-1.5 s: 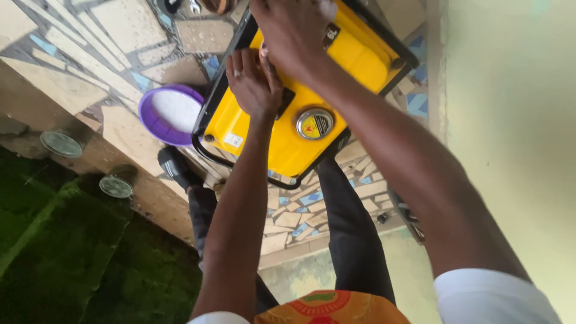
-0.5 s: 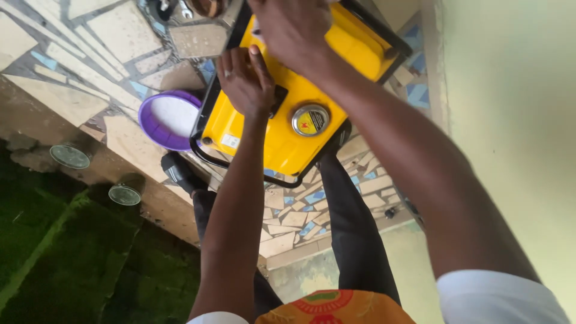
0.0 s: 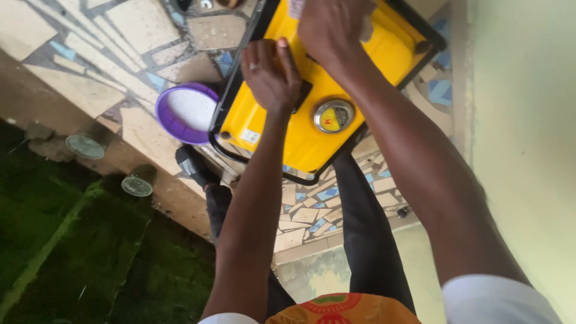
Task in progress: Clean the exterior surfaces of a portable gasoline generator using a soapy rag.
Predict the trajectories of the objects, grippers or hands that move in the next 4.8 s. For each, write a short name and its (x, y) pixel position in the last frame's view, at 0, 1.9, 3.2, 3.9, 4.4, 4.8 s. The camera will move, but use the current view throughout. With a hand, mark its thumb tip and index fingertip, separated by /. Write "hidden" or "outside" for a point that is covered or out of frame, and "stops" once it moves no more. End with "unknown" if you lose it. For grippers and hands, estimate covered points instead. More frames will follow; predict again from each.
light grey cleaning rag: (363, 25) outside hidden (404, 86) (411, 82) (418, 78)
left hand: (280, 40)/(276, 52) (315, 10)/outside (356, 94)/(357, 81) (350, 102)/(346, 80) stops
right hand: (309, 9)/(321, 10) outside unknown

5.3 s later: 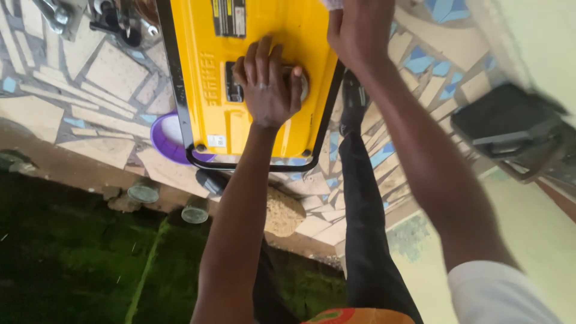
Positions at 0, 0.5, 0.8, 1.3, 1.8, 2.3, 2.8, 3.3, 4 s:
light grey cleaning rag: (333, 5) (326, 22) outside (335, 20) (343, 32) (364, 9) (335, 7) (353, 33) (348, 60)
left hand: (296, 68)/(278, 44) outside outside outside outside outside outside outside outside
right hand: (339, 5)/(344, 5) (321, 44)/(330, 33) outside (339, 3)/outside (343, 22)/outside (362, 16)/outside outside (339, 3)/outside (348, 37)/outside

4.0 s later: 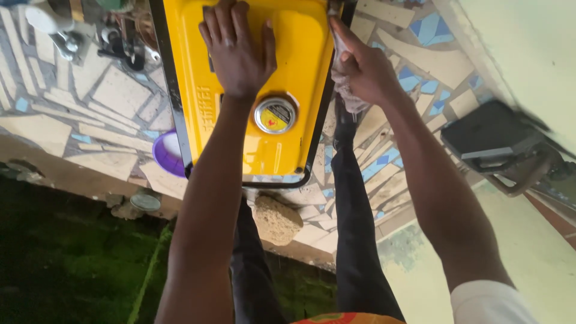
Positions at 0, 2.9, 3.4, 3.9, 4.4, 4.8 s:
light grey cleaning rag: (347, 83) hidden (331, 82) (303, 43) (301, 50) (303, 63)
left hand: (265, 20)/(244, 0) (265, 97)/(267, 97) (261, 110)/(262, 113) (252, 117)/(256, 120) (244, 123)/(252, 120) (230, 121)/(241, 120)
right hand: (348, 61)/(340, 17) (322, 45)/(332, 31) (327, 99)/(337, 66) (284, 67)/(272, 56) (296, 45)/(310, 25) (300, 78)/(302, 49)

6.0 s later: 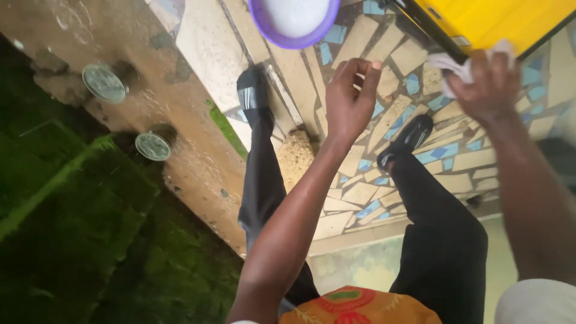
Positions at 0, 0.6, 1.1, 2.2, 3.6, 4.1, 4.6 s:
light grey cleaning rag: (468, 65) (432, 59) (453, 90) (364, 83) (401, 107) (508, 129) hidden
left hand: (380, 65)/(375, 75) (384, 88)/(378, 92) (398, 85)/(393, 90) (472, 142)/(467, 122) (521, 145)/(523, 138) (558, 170)/(545, 141) (507, 156)/(456, 148)
right hand: (456, 84)/(461, 78) (419, 89)/(415, 61) (425, 98)/(423, 95) (363, 74)/(393, 84) (396, 87)/(425, 109) (500, 110)/(546, 152) (522, 99)/(515, 112)

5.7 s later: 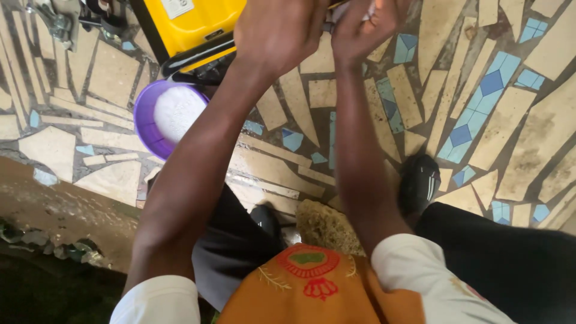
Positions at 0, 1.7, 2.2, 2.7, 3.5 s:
light grey cleaning rag: (351, 13) (294, 34) (288, 43) (288, 54) (293, 38)
right hand: outside/(358, 1) (288, 39)/(320, 27) (284, 34)/(303, 11) (289, 42)/(305, 26) (280, 34)/(289, 17)

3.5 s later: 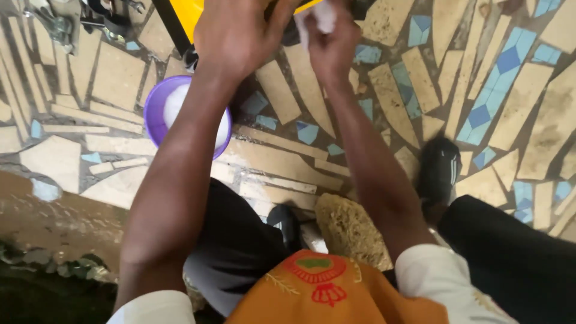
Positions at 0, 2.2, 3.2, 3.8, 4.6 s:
light grey cleaning rag: (315, 20) (243, 95) (229, 98) (224, 97) (202, 96)
left hand: (293, 1)/(278, 4) (215, 57)/(215, 58) (224, 86)/(224, 87) (215, 73)/(228, 74) (201, 77)/(217, 84)
right hand: (302, 16)/outside (238, 94)/(226, 79) (229, 86)/(225, 79) (210, 69)/(218, 73) (195, 89)/(197, 91)

